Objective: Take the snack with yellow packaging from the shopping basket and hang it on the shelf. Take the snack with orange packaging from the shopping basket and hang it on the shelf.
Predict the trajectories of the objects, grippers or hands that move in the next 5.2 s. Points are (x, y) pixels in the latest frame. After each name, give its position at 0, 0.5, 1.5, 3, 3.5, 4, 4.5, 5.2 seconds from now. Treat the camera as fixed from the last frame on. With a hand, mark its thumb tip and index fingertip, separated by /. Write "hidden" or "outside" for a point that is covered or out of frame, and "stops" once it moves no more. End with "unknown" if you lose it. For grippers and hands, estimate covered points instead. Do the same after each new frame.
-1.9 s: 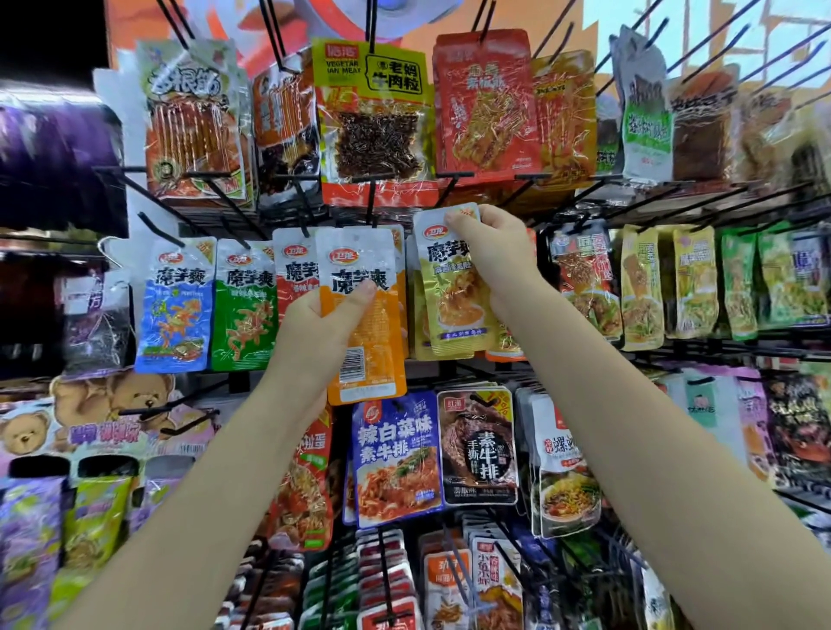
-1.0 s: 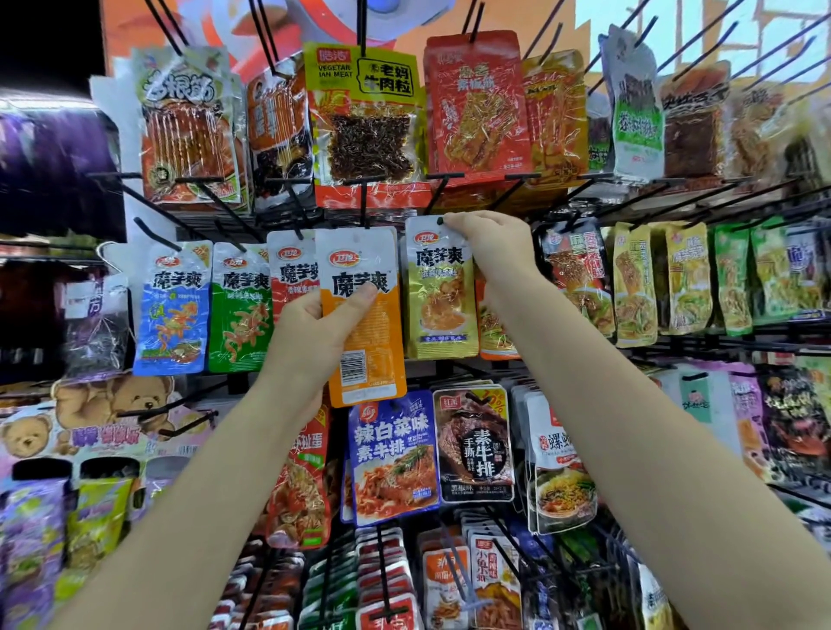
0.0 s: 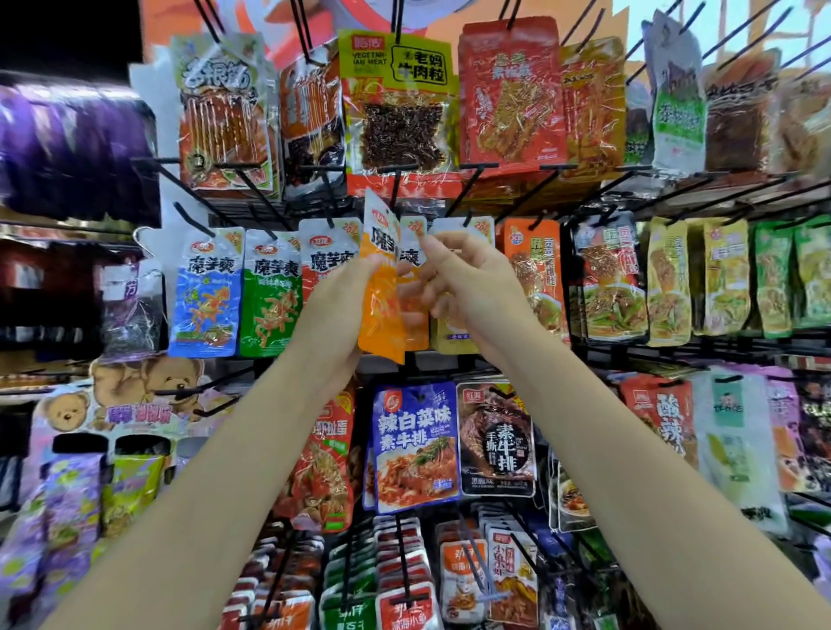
orange konjac snack packet: (382, 279) (407, 283) (400, 282) hidden hidden hidden hidden hidden
left hand: (385, 260)/(407, 264) (394, 243)/(394, 236) (380, 238)/(366, 202) outside outside outside outside outside
right hand: (425, 239)/(419, 245) (407, 215)/(401, 224) (420, 223)/(425, 196) outside outside outside outside outside

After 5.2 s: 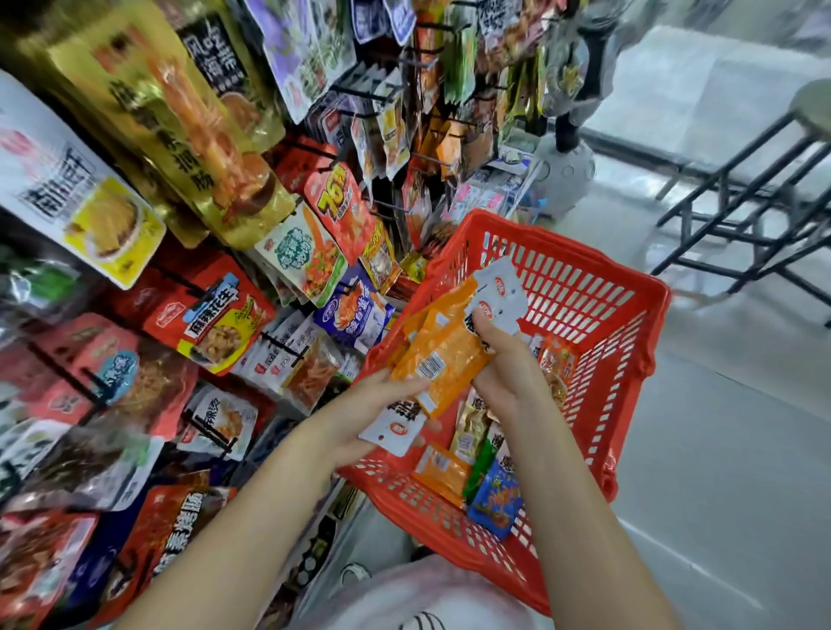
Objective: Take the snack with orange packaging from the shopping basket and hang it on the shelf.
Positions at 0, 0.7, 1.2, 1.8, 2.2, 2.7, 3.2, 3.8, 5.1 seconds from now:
bunch of orange konjac snack packets: (448, 351) (441, 360) (393, 380) (242, 482) outside outside outside outside outside
left hand: (435, 369)/(414, 362) (432, 322)/(453, 328) (391, 369)/(407, 347) (233, 471)/(228, 449) outside outside outside outside outside
right hand: (466, 315)/(461, 302) (432, 326)/(440, 303) (412, 332)/(407, 321) (271, 395)/(270, 392) outside outside outside outside outside

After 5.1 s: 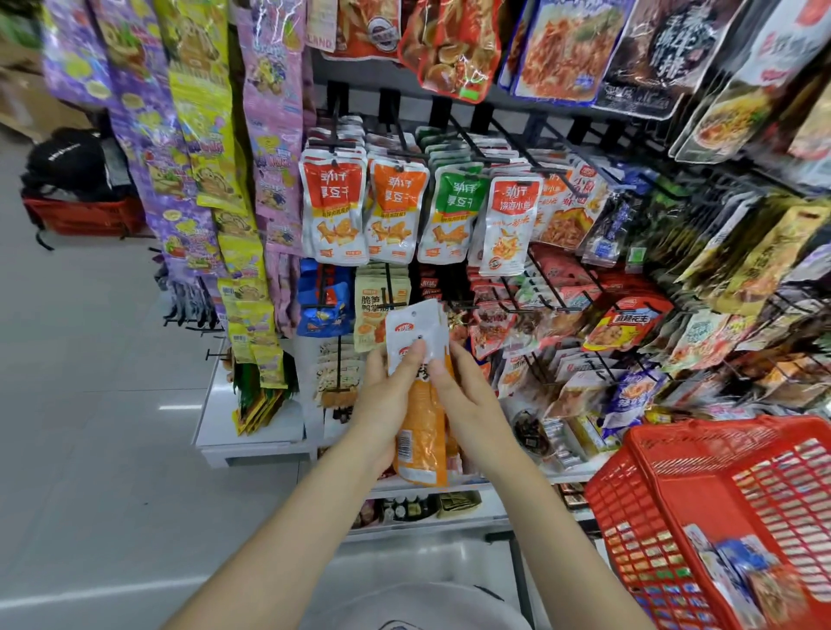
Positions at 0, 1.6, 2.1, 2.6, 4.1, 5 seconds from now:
bunch of orange konjac snack packets: (421, 396) outside outside outside outside outside
orange konjac snack packet: hidden (644, 25) outside outside outside outside
right hand: (428, 360)/(427, 329) outside outside outside outside outside

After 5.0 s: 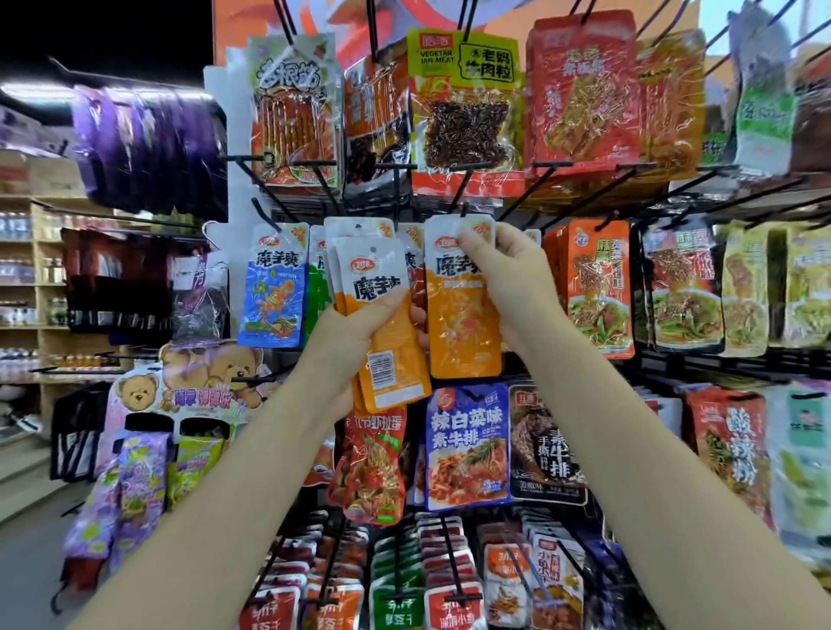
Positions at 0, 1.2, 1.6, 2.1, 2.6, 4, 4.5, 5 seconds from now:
orange konjac snack packet: (462, 296) (462, 282) (446, 280) (446, 280) hidden hidden hidden hidden
orange konjac snack packet: hidden (404, 327) (478, 313) (432, 341) (472, 275) (468, 240) hidden hidden
orange konjac snack packet: hidden hidden hidden hidden hidden (429, 309) (472, 291) (474, 269)
left hand: (406, 295)/(417, 307) (412, 295)/(412, 299) (409, 292)/(418, 304) (415, 299)/(412, 283) (411, 292)/(416, 305) (425, 293)/(427, 302) (397, 274)/(420, 303) (403, 286)/(428, 301)
right hand: (453, 228)/(446, 239) (472, 226)/(475, 245) (475, 264)/(497, 283) (435, 266)/(436, 277) (471, 197)/(463, 224) (436, 293)/(439, 293) (473, 229)/(464, 232) (463, 195)/(467, 211)

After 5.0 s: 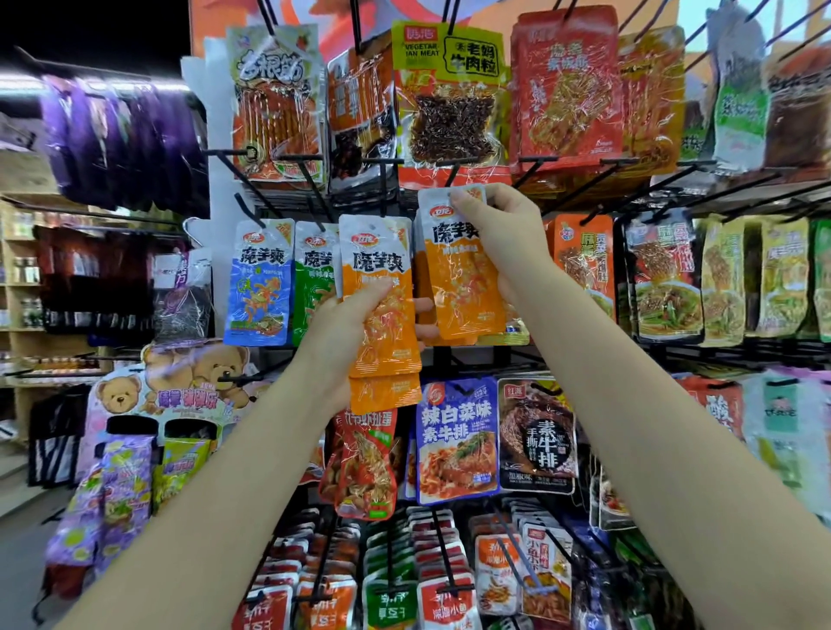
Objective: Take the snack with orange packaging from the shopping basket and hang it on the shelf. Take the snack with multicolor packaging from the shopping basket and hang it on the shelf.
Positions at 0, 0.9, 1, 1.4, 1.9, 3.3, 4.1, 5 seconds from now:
bunch of orange konjac snack packets: (382, 309) (386, 310) (387, 315) (364, 319) (378, 328) (467, 269) (445, 277) (449, 280)
orange konjac snack packet: (462, 264) (454, 275) (450, 278) (458, 232) hidden hidden hidden hidden
orange konjac snack packet: (380, 296) (387, 297) (391, 298) (408, 305) (461, 270) hidden hidden hidden
left hand: (392, 282)/(417, 297) (400, 286)/(406, 298) (403, 289)/(404, 294) (412, 288)/(402, 290) (387, 282)/(402, 302) (461, 276)/(438, 200) (438, 291)/(430, 222) (535, 393)/(530, 356)
right hand: (450, 190)/(455, 206) (456, 204)/(456, 214) (463, 208)/(466, 218) (423, 265)/(425, 272) (456, 191)/(464, 236) (462, 199)/(458, 222) (446, 257)/(463, 216) (600, 418)/(594, 384)

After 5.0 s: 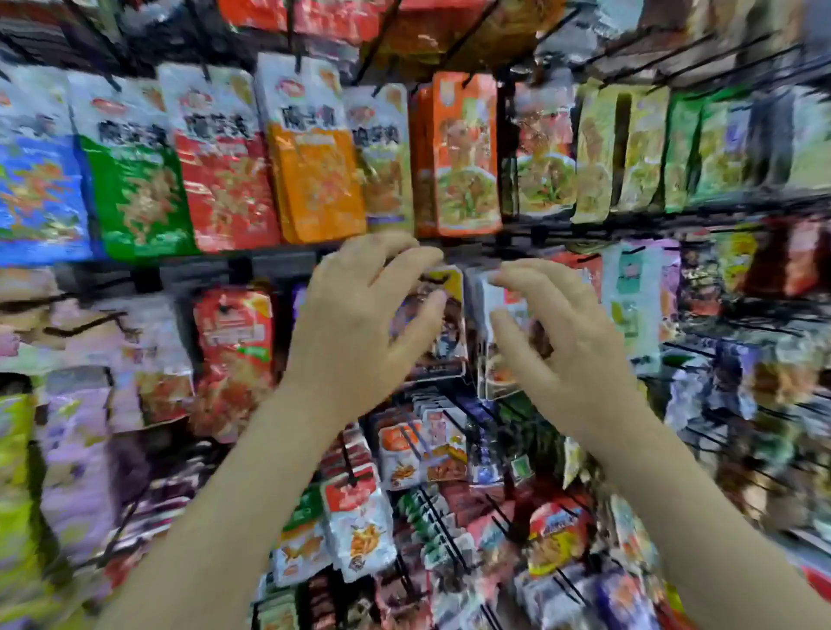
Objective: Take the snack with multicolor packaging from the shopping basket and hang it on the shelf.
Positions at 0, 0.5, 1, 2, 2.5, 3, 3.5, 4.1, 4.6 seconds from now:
left hand: (426, 284)/(421, 246) outside outside outside outside outside outside outside outside
right hand: (491, 301)/(486, 269) outside outside outside outside outside outside outside outside

